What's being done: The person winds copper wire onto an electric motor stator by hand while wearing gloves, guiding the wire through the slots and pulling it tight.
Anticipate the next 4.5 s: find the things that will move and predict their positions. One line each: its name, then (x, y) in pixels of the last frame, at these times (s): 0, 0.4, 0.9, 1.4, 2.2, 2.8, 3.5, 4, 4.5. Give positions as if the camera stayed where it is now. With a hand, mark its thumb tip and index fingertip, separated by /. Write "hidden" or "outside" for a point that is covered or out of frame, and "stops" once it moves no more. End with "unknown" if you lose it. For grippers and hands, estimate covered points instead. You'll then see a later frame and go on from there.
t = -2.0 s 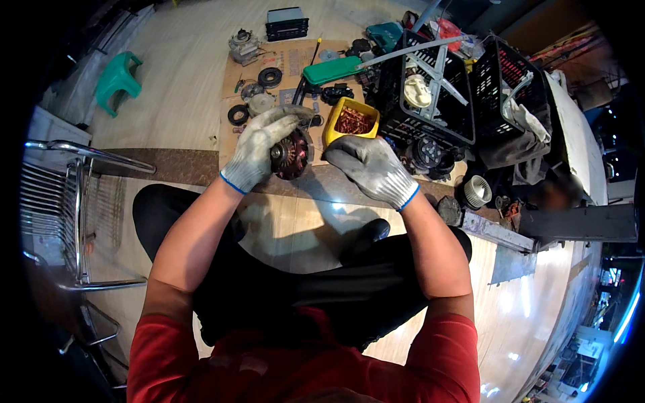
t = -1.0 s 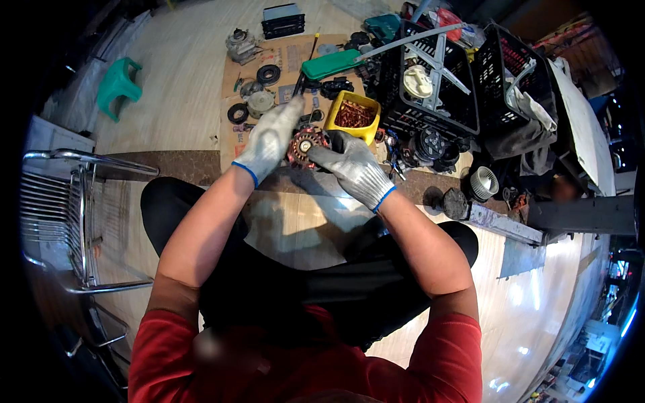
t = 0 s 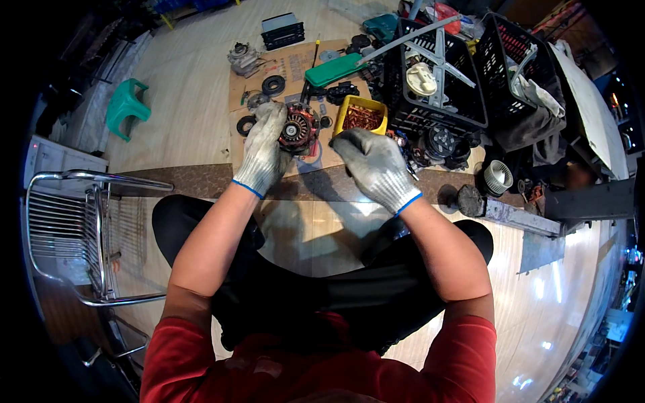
round motor stator with copper windings: (297, 129) (270, 115) (261, 112) (298, 124) (273, 113) (286, 129) (259, 112) (295, 128) (213, 94)
left hand: (275, 107)/(292, 106) (249, 90)/(274, 95) (237, 98)/(256, 93) (276, 106)/(286, 98) (253, 99)/(261, 91) (273, 107)/(280, 102) (233, 96)/(250, 91) (274, 106)/(282, 98) (189, 85)/(213, 71)
right hand: (339, 143)/(342, 145) (356, 140)/(360, 134) (384, 127)/(395, 111) (323, 153)/(320, 141) (349, 133)/(364, 100) (328, 145)/(330, 138) (360, 163)/(370, 126) (312, 155)/(314, 138) (374, 141)/(371, 134)

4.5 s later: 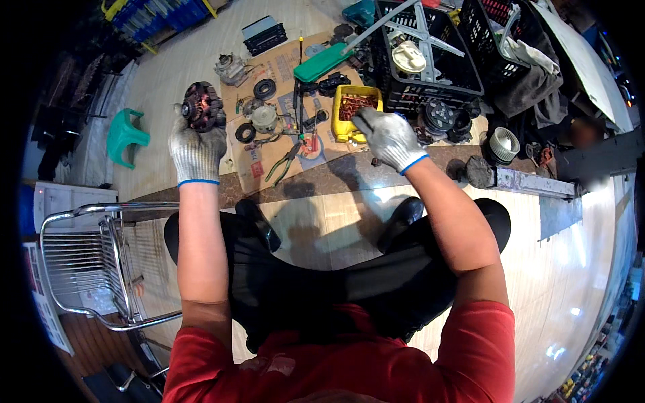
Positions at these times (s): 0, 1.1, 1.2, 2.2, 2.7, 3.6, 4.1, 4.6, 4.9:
round motor stator with copper windings: (203, 108) (264, 113) (266, 113) (266, 116) (267, 124) (281, 122) (279, 122) (258, 125) (216, 115)
left hand: (178, 103)/(199, 86) (248, 102)/(264, 95) (247, 101)/(261, 96) (247, 105)/(267, 101) (245, 116)/(264, 105) (256, 109)/(273, 100) (261, 105)/(266, 96) (236, 104)/(254, 97) (191, 106)/(211, 92)
right hand: (369, 126)/(366, 120) (293, 141)/(309, 141) (297, 141)/(309, 142) (305, 154)/(306, 155) (307, 160)/(309, 156) (307, 148)/(307, 123) (309, 143)/(314, 139) (345, 126)/(341, 120) (355, 129)/(358, 120)

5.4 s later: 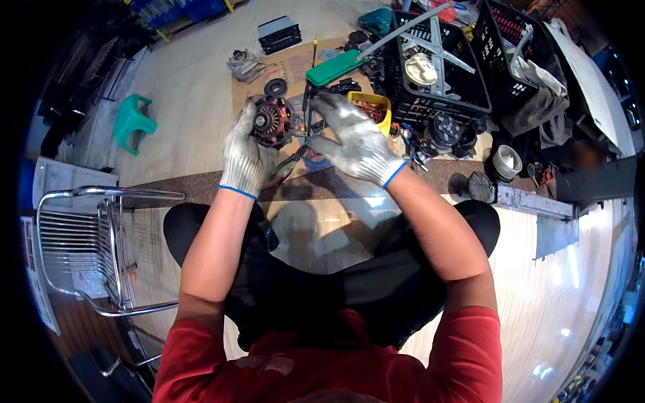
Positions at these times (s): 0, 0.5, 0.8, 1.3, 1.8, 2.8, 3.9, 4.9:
round motor stator with copper windings: (271, 121) (268, 122) (188, 110) (247, 119) (282, 123) (290, 138) (276, 129) (259, 120)
left hand: (243, 104)/(267, 98) (235, 103)/(261, 95) (166, 109)/(185, 91) (217, 110)/(240, 98) (261, 109)/(271, 98) (273, 114)/(288, 108) (254, 112)/(271, 105) (233, 108)/(244, 105)
right hand: (313, 141)/(319, 101) (318, 146)/(315, 140) (369, 129)/(377, 126) (353, 114)/(362, 85) (310, 149)/(307, 140) (359, 122)/(366, 122) (308, 149)/(313, 144) (348, 132)/(360, 83)

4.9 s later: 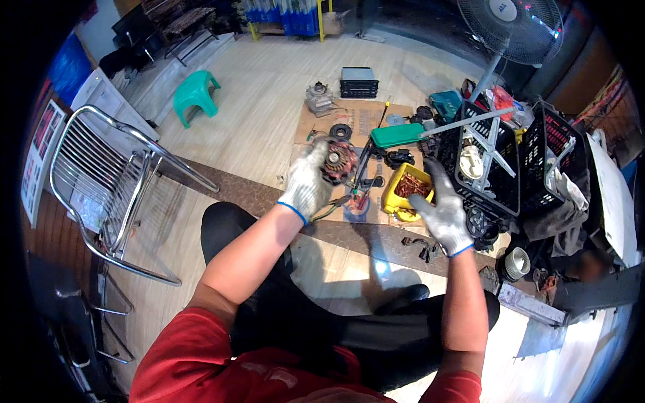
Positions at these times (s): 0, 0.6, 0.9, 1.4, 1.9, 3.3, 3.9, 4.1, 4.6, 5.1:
round motor stator with copper windings: (338, 161) (359, 172) (361, 179) (344, 161) (340, 159) (279, 124) (337, 160) (356, 179) (393, 232) (387, 200)
left hand: (320, 140)/(329, 142) (348, 153)/(354, 146) (355, 157)/(362, 151) (330, 139)/(347, 140) (323, 139)/(336, 138) (264, 111)/(279, 107) (328, 142)/(339, 139) (351, 160)/(352, 155) (393, 209)/(400, 202) (381, 182)/(384, 174)
right hand: (408, 202)/(429, 164) (378, 200)/(377, 194) (392, 197)/(393, 195) (408, 202)/(412, 199) (399, 213)/(413, 184) (476, 208)/(480, 203) (502, 334)/(504, 330) (467, 377)/(469, 373) (499, 390)/(512, 385) (419, 174)/(402, 179)

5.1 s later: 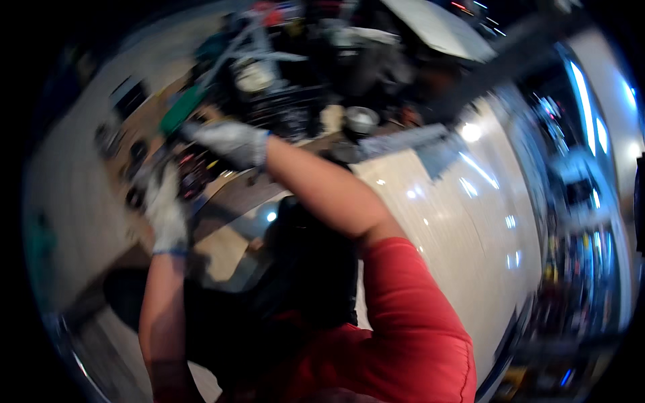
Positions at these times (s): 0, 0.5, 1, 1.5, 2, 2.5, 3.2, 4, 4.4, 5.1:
round motor stator with copper windings: (192, 172) (175, 193) (171, 186) (159, 204) (155, 190) (204, 191) (187, 186) (209, 192) (207, 194) (191, 196)
thin copper wire strand: hidden hidden hidden (187, 196) (284, 212) (332, 210) (325, 220) (317, 231) (295, 225) (237, 209)
left hand: (174, 164)/(175, 155) (156, 189)/(161, 179) (161, 183)/(160, 174) (140, 192)/(148, 182) (136, 189)/(144, 177) (183, 185)/(188, 174) (165, 178)/(172, 171) (192, 185)/(197, 174) (188, 187)/(193, 177) (172, 186)/(184, 176)
right hand: (192, 131)/(189, 146) (195, 176)/(194, 183) (190, 202)/(195, 212) (199, 188)/(203, 195) (317, 229)/(318, 235) (423, 239)/(416, 231) (255, 208)/(252, 210) (425, 223)/(420, 212) (237, 192)/(238, 182) (252, 214)/(255, 212)

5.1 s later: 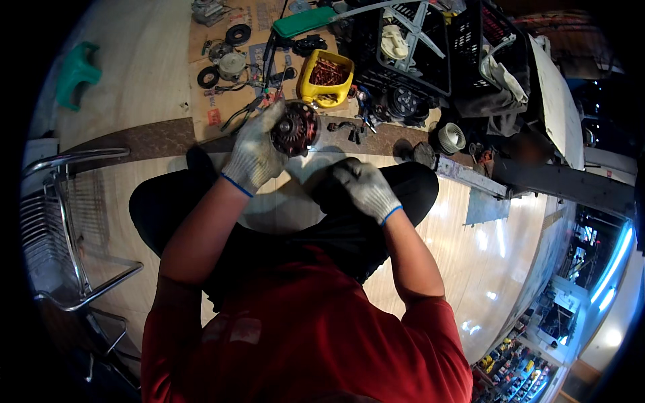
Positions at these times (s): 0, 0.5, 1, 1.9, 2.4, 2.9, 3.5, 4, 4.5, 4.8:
round motor stator with copper windings: (295, 128) (292, 124) (306, 137) (278, 126) (287, 125) (302, 138) (297, 144) (289, 127) stops
thin copper wire strand: (324, 159) (373, 196) (370, 195) (365, 194) (336, 208) (334, 196) (325, 159) (340, 184) (349, 178) (356, 189)
left hand: (281, 107)/(297, 103) (273, 107)/(290, 98) (289, 124)/(297, 108) (264, 109)/(277, 104) (270, 104)/(286, 98) (290, 121)/(297, 110) (280, 120)/(298, 116) (270, 111)/(288, 102) (269, 110)/(284, 104) (272, 116)/(287, 105)
right hand: (338, 174)/(337, 170) (410, 257)/(405, 248) (312, 165)/(322, 146) (442, 264)/(441, 265) (413, 305)/(420, 302) (365, 174)/(382, 147) (344, 163)/(343, 161) (353, 203)/(353, 202) (368, 205)/(371, 202) (364, 204)/(383, 165)

